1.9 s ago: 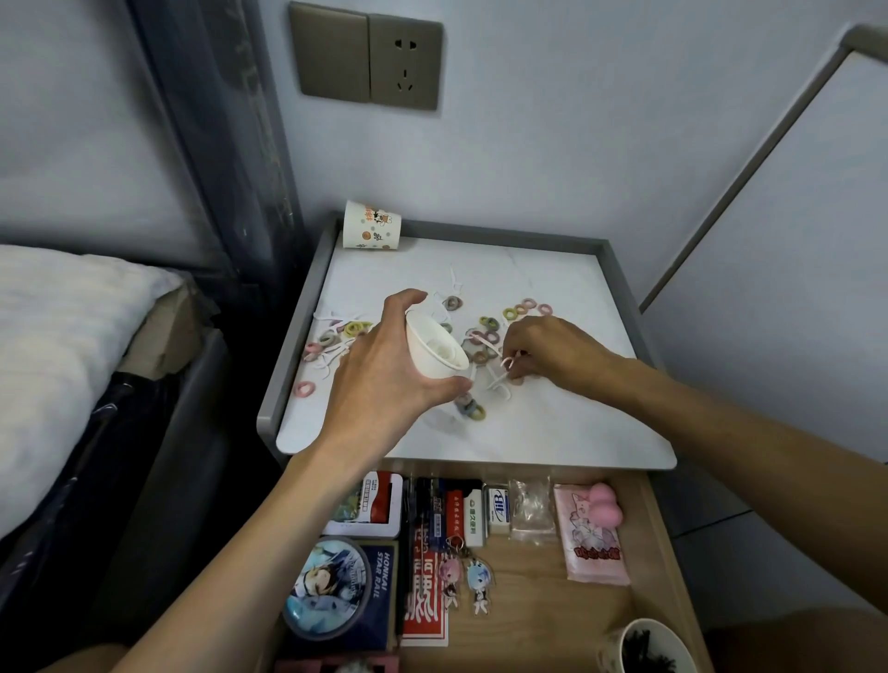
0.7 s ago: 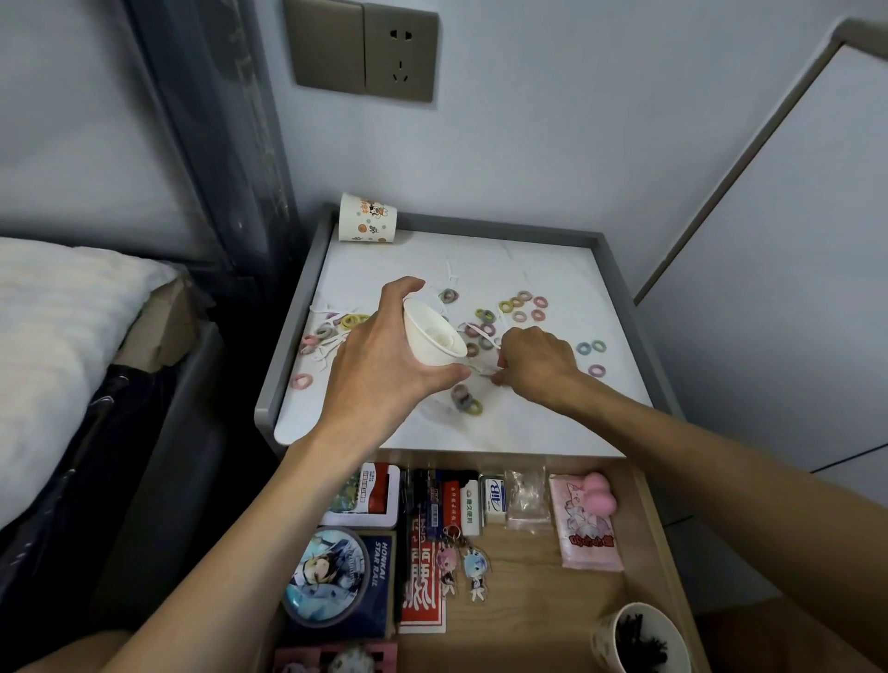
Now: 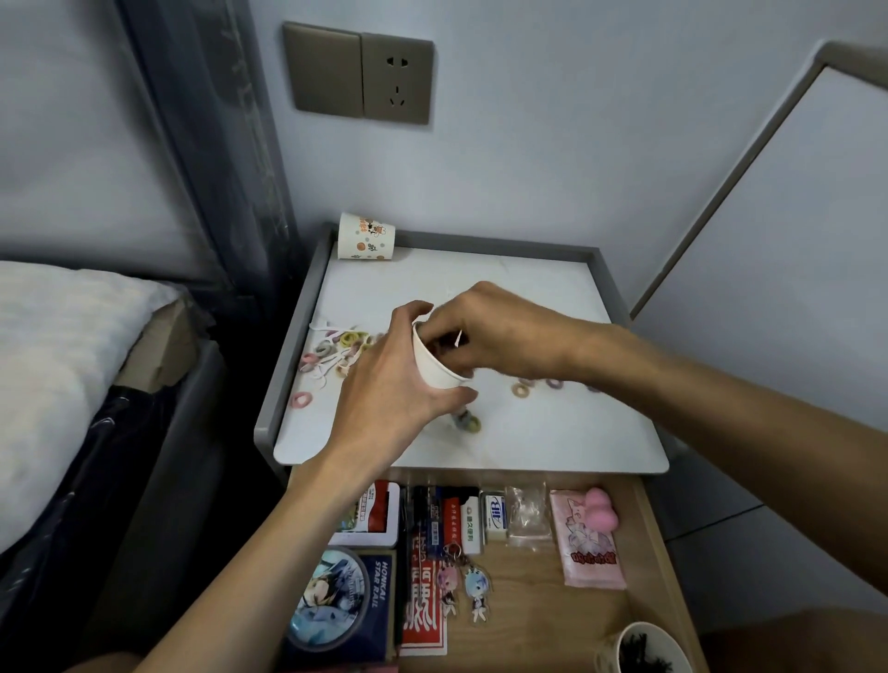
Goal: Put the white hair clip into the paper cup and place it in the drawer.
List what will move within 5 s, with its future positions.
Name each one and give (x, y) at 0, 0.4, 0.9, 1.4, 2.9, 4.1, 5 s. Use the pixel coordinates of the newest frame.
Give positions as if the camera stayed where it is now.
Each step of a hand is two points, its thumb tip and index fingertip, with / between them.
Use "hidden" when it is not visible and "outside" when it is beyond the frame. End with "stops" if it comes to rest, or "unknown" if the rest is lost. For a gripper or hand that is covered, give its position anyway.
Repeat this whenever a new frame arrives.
white paper cup: (436, 361) (420, 340) (424, 339) (423, 336) (424, 340) (417, 340) (391, 330)
white plastic clip: hidden (508, 343) (512, 337) (516, 334) (514, 327) (509, 333) (472, 330)
left hand: (480, 392)/(434, 307) (463, 370)/(408, 287) (468, 368)/(412, 287) (468, 366)/(412, 285) (469, 369)/(413, 289) (463, 369)/(405, 290) (441, 356)/(379, 278)
right hand: (446, 364)/(427, 369) (518, 326)/(526, 330) (520, 326)/(523, 332) (525, 318)/(535, 306) (516, 335)/(525, 338) (519, 329)/(530, 329) (473, 335)/(478, 334)

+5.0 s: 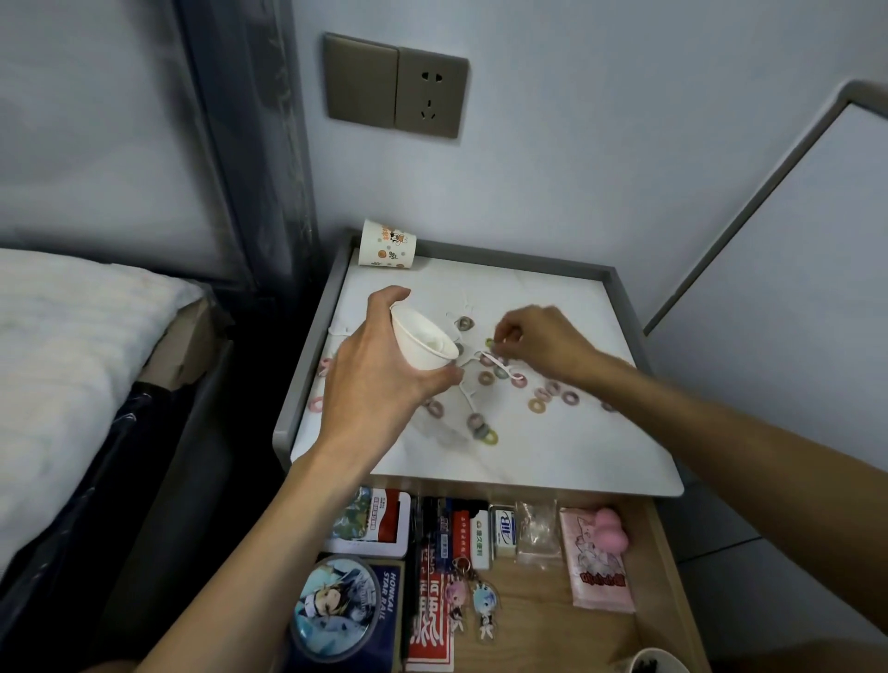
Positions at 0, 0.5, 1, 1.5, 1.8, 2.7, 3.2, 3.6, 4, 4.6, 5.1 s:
white paper cup: (420, 340) (394, 321) (386, 319) (386, 320) (388, 318) (396, 325) (394, 328) (411, 340) (387, 315) (361, 304) (355, 300)
white plastic clip: (493, 343) (498, 344) hidden hidden hidden hidden (486, 340) (417, 333) hidden hidden hidden
white plastic clip: (497, 364) (497, 364) (454, 356) (453, 357) (455, 366) (462, 392) (486, 341) (421, 330) hidden hidden hidden
left hand: (469, 369)/(411, 288) (441, 349)/(382, 275) (436, 342)/(371, 271) (436, 342)/(370, 271) (441, 342)/(374, 270) (449, 346)/(384, 275) (440, 352)/(379, 280) (464, 360)/(402, 286) (435, 337)/(372, 265) (411, 326)/(348, 255) (404, 319)/(340, 252)
right hand: (493, 348)/(498, 347) (498, 348)/(500, 347) (473, 352)/(467, 355) (490, 359)/(467, 346) (502, 332)/(467, 314) (470, 402)/(489, 402) (489, 349)/(493, 360) (432, 333)/(424, 345) (466, 282)/(464, 285) (495, 341)/(485, 330) (464, 299)/(470, 304)

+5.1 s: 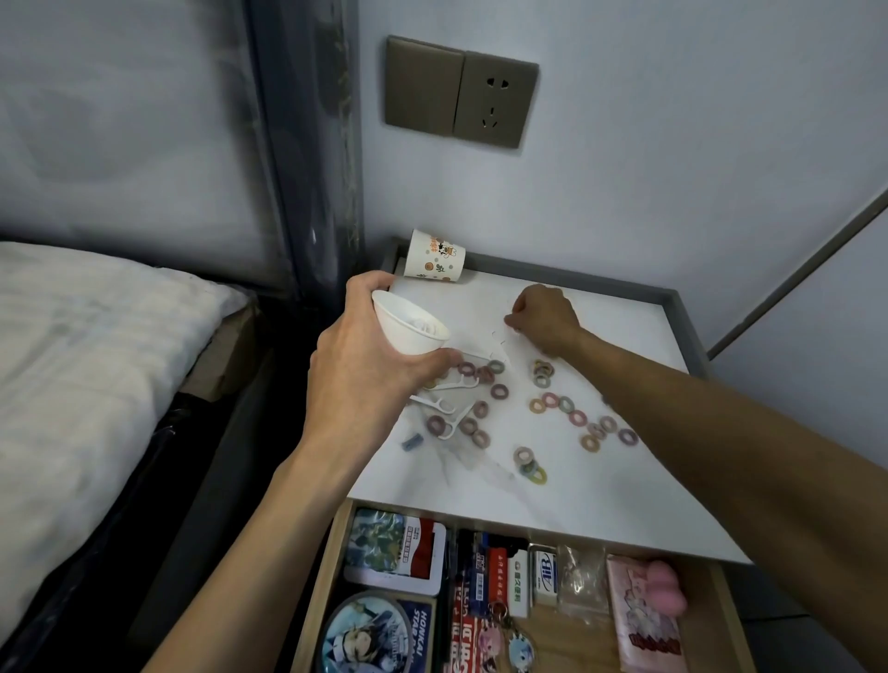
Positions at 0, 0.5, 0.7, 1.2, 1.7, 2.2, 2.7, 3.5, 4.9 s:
white paper cup: (408, 325) (408, 330) (404, 329) (401, 327) (399, 325) (390, 326) (393, 329) (371, 318) (368, 317)
white plastic clip: (509, 323) hidden hidden hidden hidden (446, 283) hidden hidden hidden
small bunch of white plastic clips: (454, 402) (454, 402) (454, 402) (454, 402) (454, 402) (454, 402) (454, 402) (440, 398) (459, 346)
left hand: (460, 350)/(395, 272) (463, 357)/(392, 278) (459, 355)/(388, 277) (458, 352)/(387, 276) (454, 349)/(383, 274) (447, 353)/(375, 276) (448, 360)/(380, 279) (427, 344)/(352, 273) (423, 341)/(347, 271)
right hand: (512, 319)/(518, 324) (479, 350)/(507, 350) (474, 357)/(486, 346) (479, 351)/(486, 340) (482, 344)/(487, 334) (466, 288)/(461, 285) (430, 283)/(424, 285) (463, 396)/(466, 392) (471, 355)/(460, 349)

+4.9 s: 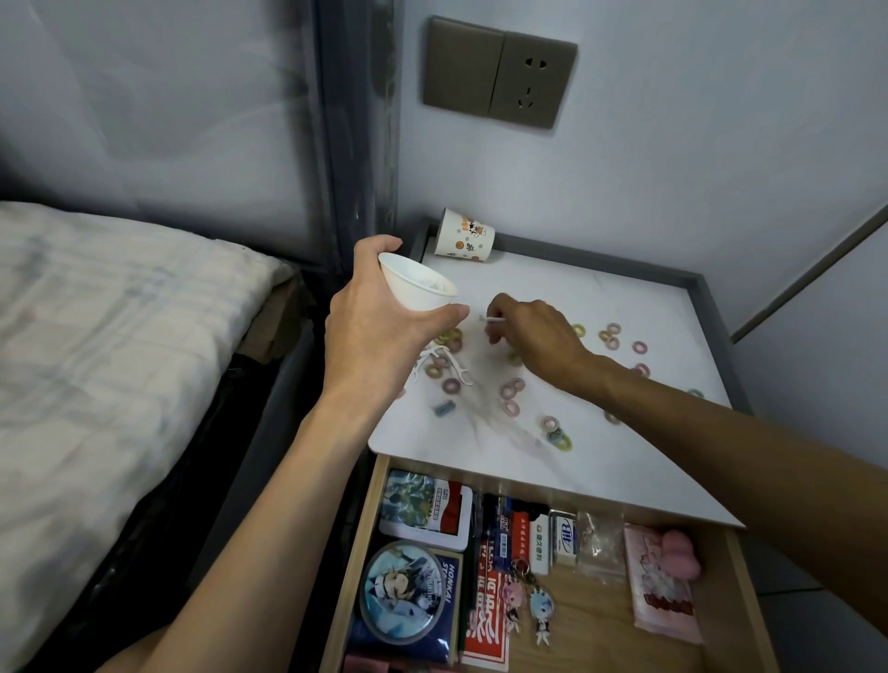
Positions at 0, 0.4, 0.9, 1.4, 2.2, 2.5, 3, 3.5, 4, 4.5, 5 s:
white paper cup: (416, 284) (435, 294) (446, 313) (392, 290) (347, 275) (350, 276) (355, 276) (371, 280) (399, 280) (433, 289) (436, 288)
small bunch of white plastic clips: (493, 319) (531, 274) (451, 292) hidden hidden hidden hidden hidden hidden hidden hidden
small bunch of white plastic clips: hidden hidden hidden (416, 349) (416, 349) (416, 349) (409, 356) (441, 356) (493, 346) (521, 352) (533, 340)
left hand: (467, 308)/(398, 241) (483, 321)/(420, 249) (491, 337)/(439, 264) (442, 317)/(375, 243) (400, 294)/(325, 235) (404, 294)/(329, 236) (408, 294)/(333, 236) (423, 296)/(351, 238) (449, 304)/(382, 242) (485, 313)/(416, 249) (487, 309)/(420, 247)
right hand: (501, 330)/(492, 324) (529, 278)/(515, 289) (454, 308)/(428, 312) (444, 273)/(434, 268) (498, 354)/(498, 360) (457, 339)/(445, 343) (437, 355)/(434, 359) (478, 360)/(479, 361) (523, 341)/(496, 340) (535, 346)/(534, 358) (539, 320)/(531, 326)

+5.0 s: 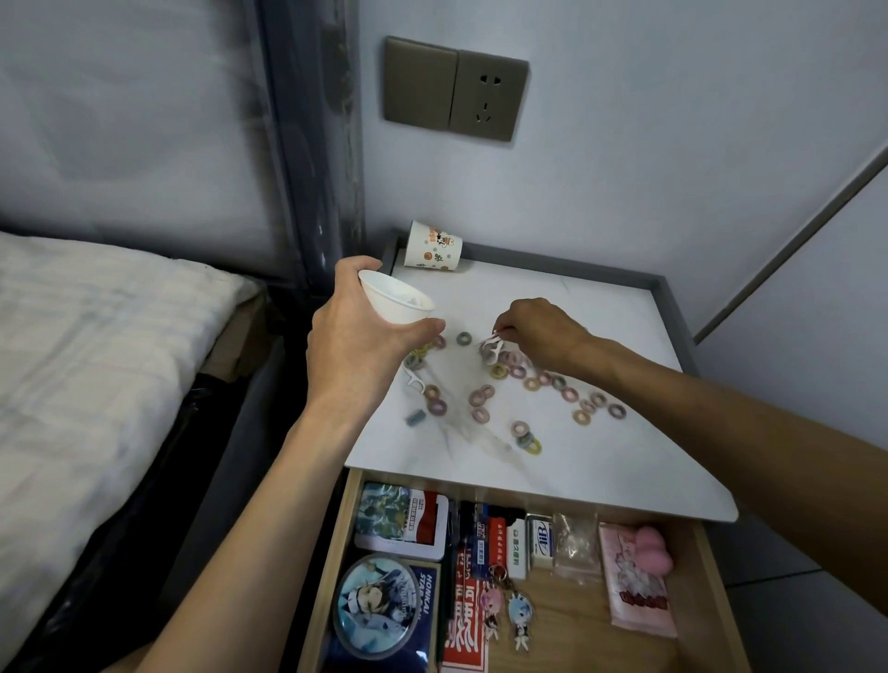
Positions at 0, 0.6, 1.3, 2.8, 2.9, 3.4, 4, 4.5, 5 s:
white paper cup: (395, 300) (408, 309) (427, 329) (318, 285) (319, 284) (325, 284) (321, 284) (325, 288) (328, 291)
small bunch of white plastic clips: (493, 347) (500, 301) (451, 304) hidden hidden hidden hidden hidden hidden
white plastic clip: (415, 379) (415, 379) (415, 379) (415, 379) (415, 379) (402, 375) (388, 372) (402, 372) (401, 363)
left hand: (445, 319)/(378, 260) (456, 334)/(393, 272) (469, 354)/(422, 284) (373, 304)/(300, 249) (374, 304)/(302, 248) (376, 301)/(305, 246) (375, 302)/(303, 247) (379, 305)/(306, 250) (380, 310)/(309, 252)
right hand: (505, 327)/(499, 333) (507, 303)/(497, 312) (436, 323)/(411, 312) (426, 341)/(429, 336) (437, 335)/(441, 331) (410, 374)/(411, 365) (399, 371)/(415, 354) (422, 380)/(427, 364) (419, 365)/(430, 363)

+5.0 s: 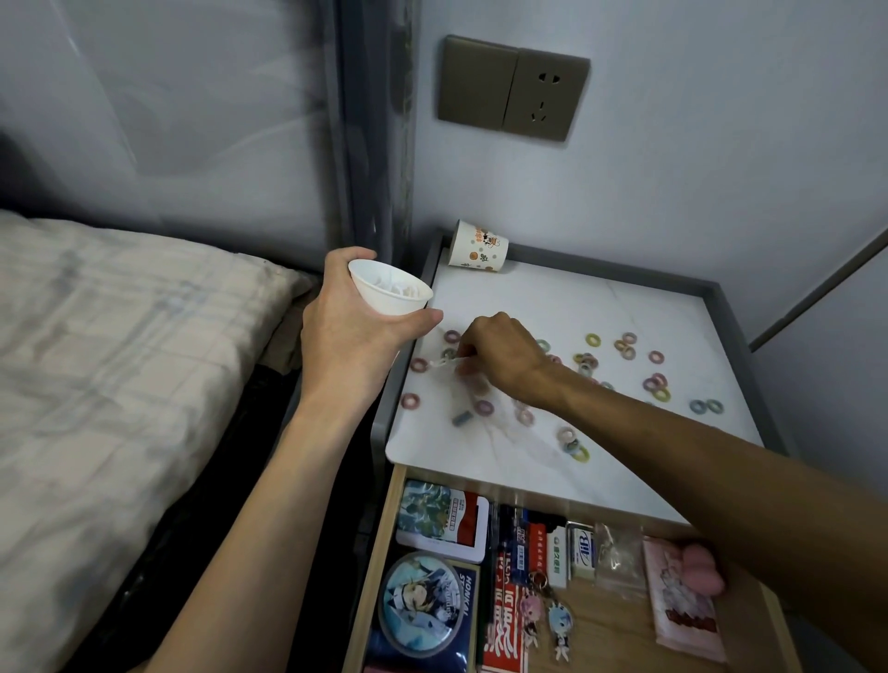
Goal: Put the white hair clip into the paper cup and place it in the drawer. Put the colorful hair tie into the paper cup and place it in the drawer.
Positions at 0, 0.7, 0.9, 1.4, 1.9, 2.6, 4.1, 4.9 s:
white paper cup: (388, 289) (520, 364) (589, 419) (718, 580) (801, 669) outside outside hidden
paper cup with orange cartoon print: (477, 247) (477, 247) (477, 247) (477, 247) (477, 247) (477, 247) (477, 247) (509, 328)
white plastic clip: (447, 362) (512, 371) (545, 375) hidden hidden hidden hidden hidden
left hand: (440, 310)/(371, 250) (553, 401)/(508, 308) (604, 456)/(553, 348) (686, 578)/(623, 424) outside/(692, 534) (618, 645)/outside (466, 337)/(463, 337) (535, 381)/(482, 285)
right hand: (464, 365)/(475, 364) (518, 363)/(501, 364) (577, 381)/(558, 369) (617, 503)/(594, 494) (708, 550)/(702, 571) (705, 639)/(696, 642) (524, 306)/(504, 251) (510, 342)/(525, 309)

